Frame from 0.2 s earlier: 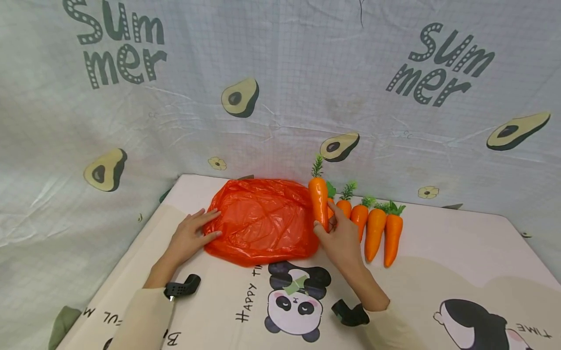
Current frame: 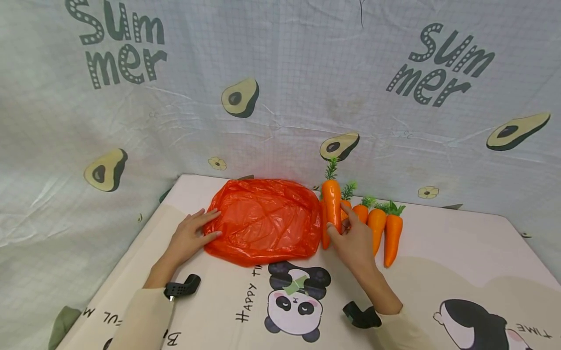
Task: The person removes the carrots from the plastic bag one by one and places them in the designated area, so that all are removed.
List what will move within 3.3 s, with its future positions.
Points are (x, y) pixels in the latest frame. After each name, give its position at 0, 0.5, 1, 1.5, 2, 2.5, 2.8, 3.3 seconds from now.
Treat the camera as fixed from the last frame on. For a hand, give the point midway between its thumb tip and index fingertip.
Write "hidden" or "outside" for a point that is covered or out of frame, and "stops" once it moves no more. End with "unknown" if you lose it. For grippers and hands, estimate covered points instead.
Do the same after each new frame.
orange toy carrot with green leaves: (331, 203) (359, 208) (384, 211) (407, 216) (416, 228) (413, 236) (412, 237) hidden
right hand: (332, 214) (359, 219) (384, 222) (406, 227) (415, 239) (414, 246) (413, 247) unknown

